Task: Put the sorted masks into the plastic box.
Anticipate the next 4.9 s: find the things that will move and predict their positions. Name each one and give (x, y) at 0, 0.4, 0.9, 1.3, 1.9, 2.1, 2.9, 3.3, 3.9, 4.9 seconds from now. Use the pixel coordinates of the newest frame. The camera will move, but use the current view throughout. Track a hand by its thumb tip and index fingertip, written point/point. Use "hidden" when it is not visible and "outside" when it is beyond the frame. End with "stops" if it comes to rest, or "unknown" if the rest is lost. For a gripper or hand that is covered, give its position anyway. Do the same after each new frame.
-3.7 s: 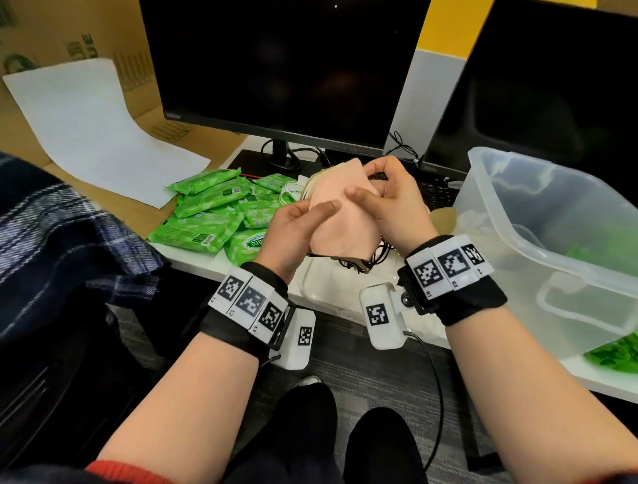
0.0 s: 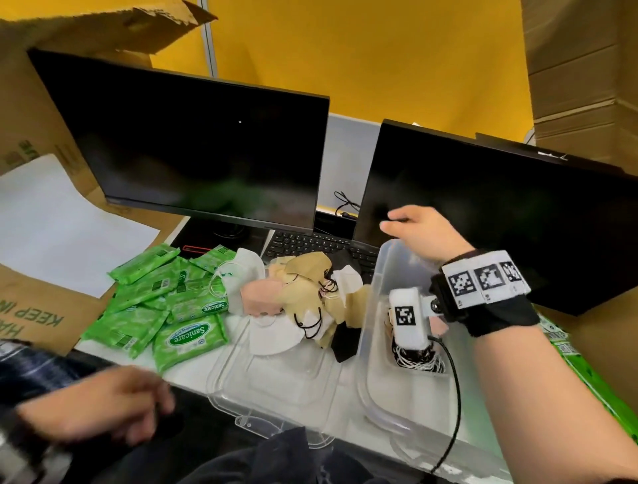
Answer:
pink mask: (262, 296) (262, 296) (272, 305) (261, 303) (224, 323) (222, 334) hidden hidden hidden hidden
cream mask with black loops: (300, 297) (300, 297) (295, 295) (295, 290) (270, 313) (269, 322) (258, 313) (234, 301) (244, 290) (230, 300)
white folded mask: (311, 322) (311, 322) (311, 322) (311, 322) (311, 322) (311, 322) (311, 322) (313, 304) (282, 299) (294, 300)

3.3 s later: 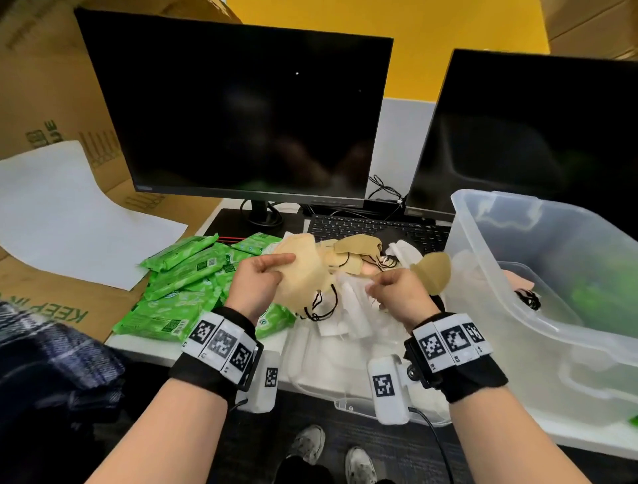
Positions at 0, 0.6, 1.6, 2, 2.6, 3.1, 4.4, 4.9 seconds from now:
cream mask with black loops: (299, 270) (315, 249) (304, 259) (310, 249) hidden hidden hidden hidden
white folded mask: (355, 302) (324, 296) (338, 295) (328, 288) (329, 253) (316, 269) (248, 259) (251, 261)
left hand: (280, 272)/(295, 254) (312, 287)/(315, 272) (310, 298)/(312, 271) (310, 288)/(313, 272) (281, 253)/(267, 238) (290, 276)/(281, 219) (224, 255)/(231, 232) (231, 255)/(238, 236)
right hand: (364, 283)/(363, 287) (333, 247)/(322, 271) (336, 269)/(321, 252) (326, 276)/(342, 237) (336, 245)/(335, 235) (321, 259)/(323, 235) (303, 248)/(305, 250) (298, 233)/(280, 232)

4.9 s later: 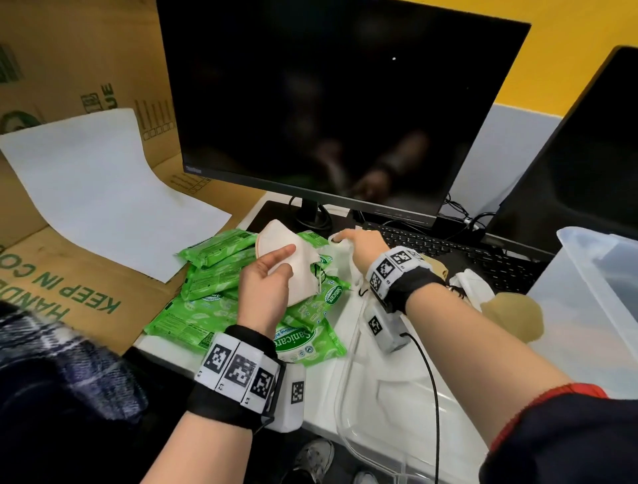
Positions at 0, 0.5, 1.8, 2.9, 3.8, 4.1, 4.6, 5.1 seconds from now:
white folded mask: (289, 259) (289, 261) (340, 285) (355, 287) (358, 296) (346, 344) hidden hidden
white mask with white loops: (342, 257) (339, 261) (394, 338) (384, 328) (395, 341) (404, 331) (385, 345) (378, 304)
left hand: (285, 267)/(295, 244) (284, 268)/(295, 247) (341, 308)/(345, 270) (365, 335)/(374, 310) (377, 348)/(378, 315) (364, 330)/(365, 296) (374, 352)/(383, 304) (350, 272)/(324, 252)
right hand: (355, 246)/(333, 240) (344, 263)/(346, 259) (418, 348)/(418, 314) (388, 322)/(407, 288) (396, 312)/(402, 313) (420, 301)/(422, 297) (381, 304)/(411, 256) (399, 291)/(394, 268)

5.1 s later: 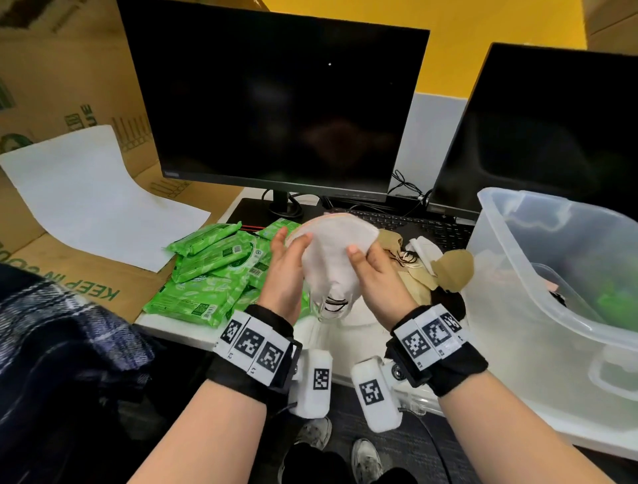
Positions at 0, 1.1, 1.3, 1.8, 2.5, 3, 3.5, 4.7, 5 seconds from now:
white mask with white loops: (332, 257) (309, 244) (309, 247) (313, 265) (313, 280) hidden hidden hidden hidden
white mask with cut-out ear loops: (367, 304) (367, 304) (366, 289) (359, 219) (321, 235) (282, 242) (325, 279) (303, 250) (305, 241)
bunch of tan masks: (389, 245) (389, 245) (359, 241) (379, 230) (349, 286) (367, 251) (345, 268) (364, 260) (341, 272)
left hand: (306, 234)/(288, 224) (306, 260)/(315, 232) (306, 263)/(316, 234) (321, 249)/(324, 254) (306, 245)/(314, 246) (265, 244)/(251, 227) (310, 232)/(328, 254) (313, 273)/(310, 254) (316, 272)/(316, 260)
right hand: (346, 245)/(344, 230) (385, 300)/(391, 276) (391, 292)/(398, 285) (382, 218)/(393, 224) (342, 286)/(348, 248) (368, 263)/(373, 245) (380, 253)/(362, 239) (384, 241)/(382, 231) (349, 258)/(355, 241)

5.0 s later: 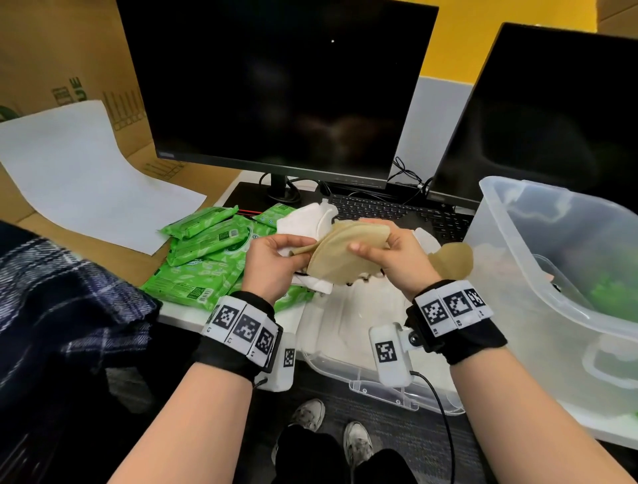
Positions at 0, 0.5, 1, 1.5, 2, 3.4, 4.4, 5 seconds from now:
white mask with cut-out ear loops: (304, 226) (299, 255) (314, 241) (303, 242) (303, 250) (314, 250) hidden (301, 221)
bunch of tan masks: (347, 251) (356, 241) (348, 259) (350, 250) (349, 258) (342, 270) (339, 272) (338, 259)
left hand: (315, 257)/(315, 245) (280, 210)/(305, 239) (323, 269)/(324, 256) (314, 250)/(312, 246) (295, 210)/(323, 247) (321, 226)/(334, 248) (310, 243)/(318, 255) (299, 239)/(312, 246)
right hand: (348, 244)/(354, 226) (370, 230)/(371, 223) (362, 246)/(365, 246) (371, 240)/(373, 241) (361, 236)/(367, 237) (362, 264)/(352, 267) (346, 268)/(337, 245) (355, 260)/(349, 253)

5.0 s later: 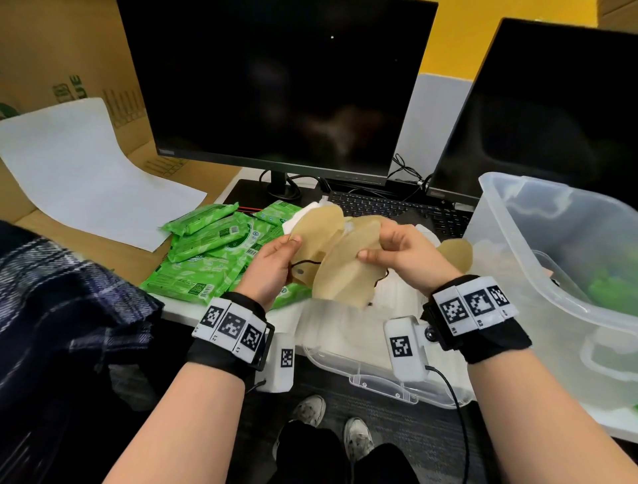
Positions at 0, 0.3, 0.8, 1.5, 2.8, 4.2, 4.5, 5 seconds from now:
white mask with cut-out ear loops: (301, 217) (308, 214) (294, 215) (308, 208) (308, 225) (314, 242) (315, 256) (315, 249)
bunch of tan masks: (338, 254) (328, 260) (333, 256) (329, 248) (352, 265) (337, 275) (344, 269) (349, 280)
left hand: (299, 235)/(312, 241) (302, 236)/(317, 242) (297, 233)/(309, 239) (300, 226)/(320, 230) (303, 243)/(305, 219) (318, 241)/(327, 237) (318, 257)/(319, 246) (299, 240)/(304, 224)
right hand: (354, 255)/(349, 248) (330, 276)/(325, 275) (350, 256)/(352, 261) (340, 234)/(344, 230) (361, 232)/(353, 234) (336, 236)/(325, 240) (353, 232)/(341, 233) (346, 243)/(329, 250)

